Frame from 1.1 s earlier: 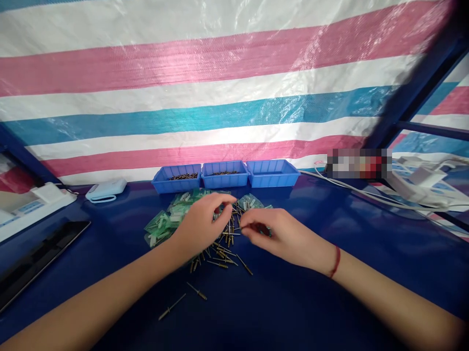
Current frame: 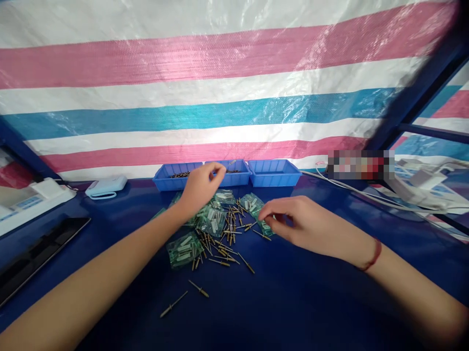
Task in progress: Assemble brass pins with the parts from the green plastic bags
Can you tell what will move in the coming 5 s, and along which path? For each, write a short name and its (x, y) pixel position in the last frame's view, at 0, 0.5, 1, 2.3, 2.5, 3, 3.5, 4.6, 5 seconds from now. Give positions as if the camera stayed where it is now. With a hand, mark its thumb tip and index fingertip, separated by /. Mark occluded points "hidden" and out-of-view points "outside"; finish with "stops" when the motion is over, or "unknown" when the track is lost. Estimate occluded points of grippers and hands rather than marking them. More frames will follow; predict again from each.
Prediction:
brass pin: hidden hidden hidden (241, 246) (237, 232) (233, 231) (235, 227) hidden hidden
left hand: (224, 173)/(225, 177) (233, 221)/(240, 215) (235, 225)/(240, 222) (223, 207)/(232, 203) (226, 234)/(234, 227) (227, 233)/(231, 230) (227, 233)/(235, 235) (217, 234)/(227, 223) (215, 234)/(224, 226)
right hand: (266, 220)/(259, 224) (259, 229)/(260, 236) (243, 215)/(247, 233) (253, 247)/(252, 253) (244, 234)/(244, 239) (233, 235)/(234, 237) (238, 225)/(238, 225) (367, 165)/(371, 162) (357, 165)/(360, 160)

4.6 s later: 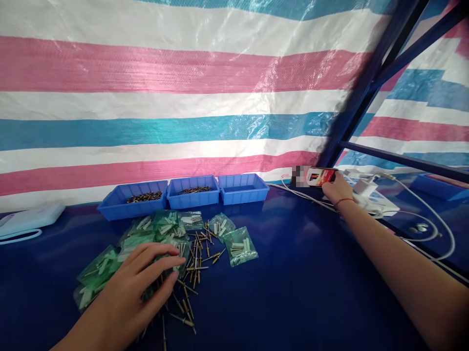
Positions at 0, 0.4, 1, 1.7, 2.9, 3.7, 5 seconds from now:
left hand: (172, 277)/(186, 260) (170, 277)/(183, 263) (166, 275)/(180, 268) (174, 289)/(188, 272) (183, 190)/(185, 192) (187, 257)/(199, 257) (194, 275)/(199, 277)
right hand: (322, 177)/(324, 174) (314, 177)/(316, 172) (236, 234)/(226, 235) (198, 248)/(200, 250) outside/(164, 310) (201, 277)/(186, 283) (211, 278)/(203, 267)

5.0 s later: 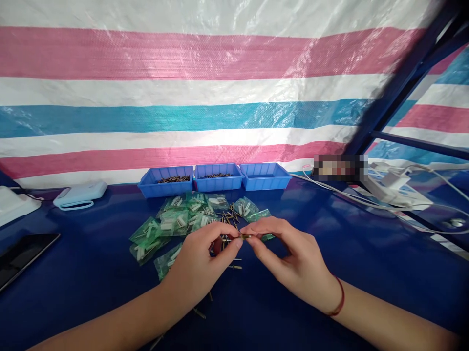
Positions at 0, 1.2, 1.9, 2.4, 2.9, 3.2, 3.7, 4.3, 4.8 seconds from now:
brass pin: hidden hidden hidden hidden (239, 238) (242, 225) (246, 229) (252, 223) (249, 222)
left hand: (236, 240)/(239, 242) (236, 232)/(238, 232) (234, 235)/(239, 235) (216, 175)/(219, 175) (233, 216)/(239, 212) (244, 225)/(248, 226) (245, 227)/(243, 202) (249, 229)/(251, 226) (244, 228)/(248, 222)
right hand: (253, 242)/(250, 231) (245, 236)/(240, 234) (249, 229)/(246, 226) (236, 274)/(231, 258) (248, 241)/(244, 249) (253, 238)/(247, 235) (253, 238)/(239, 232) (253, 222)/(255, 229) (253, 218)/(252, 230)

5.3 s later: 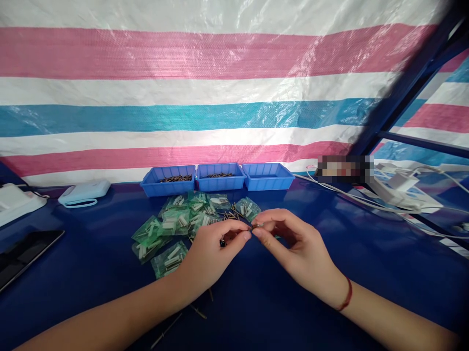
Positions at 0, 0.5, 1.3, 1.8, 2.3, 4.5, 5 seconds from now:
brass pin: hidden (233, 239) (242, 236) (245, 233) (243, 232) hidden hidden
left hand: (248, 235)/(253, 236) (224, 180)/(227, 170) (235, 238)/(241, 238) (235, 235)/(239, 234) (234, 235)/(240, 232) (238, 183)/(238, 177) unknown
right hand: (257, 231)/(256, 221) (244, 239)/(235, 238) (246, 240)/(239, 247) (247, 237)/(246, 246) (247, 233)/(247, 238) unknown

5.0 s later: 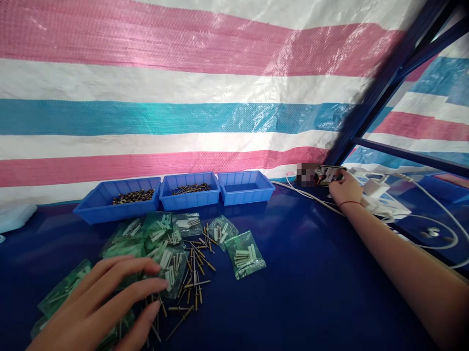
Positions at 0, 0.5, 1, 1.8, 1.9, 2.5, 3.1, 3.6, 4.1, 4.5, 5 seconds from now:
brass pin: hidden hidden (198, 270) (183, 313) (188, 308) hidden hidden hidden hidden hidden hidden
brass pin: hidden hidden hidden hidden hidden outside (191, 294) (191, 296) (198, 276) hidden hidden
right hand: (328, 176)/(335, 172) (271, 197)/(264, 196) (207, 272)/(200, 276) (184, 326)/(189, 327) (191, 321)/(195, 312) outside (196, 310)/(190, 297) (190, 311)/(192, 302) (206, 285)/(206, 267) (228, 242)/(231, 230) (234, 236)/(234, 231)

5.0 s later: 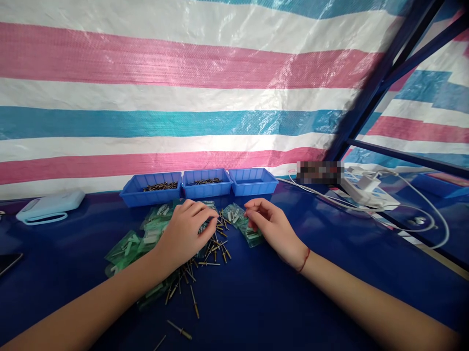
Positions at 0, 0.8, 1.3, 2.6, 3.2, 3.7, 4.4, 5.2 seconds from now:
brass pin: hidden hidden hidden hidden (220, 257) (223, 236) (223, 244) hidden
left hand: (213, 219)/(217, 219) (210, 242)/(217, 246) (214, 246)/(221, 246) (217, 243)/(222, 244) (208, 185)/(208, 177) (210, 239)/(215, 227) (214, 246)/(220, 247) (210, 225)/(215, 218)
right hand: (247, 211)/(246, 209) (228, 253)/(220, 254) (235, 246)/(222, 246) (231, 239)/(226, 234) (228, 272)/(229, 271) (234, 238)/(223, 240) (230, 238)/(229, 233) (231, 250)/(228, 252)

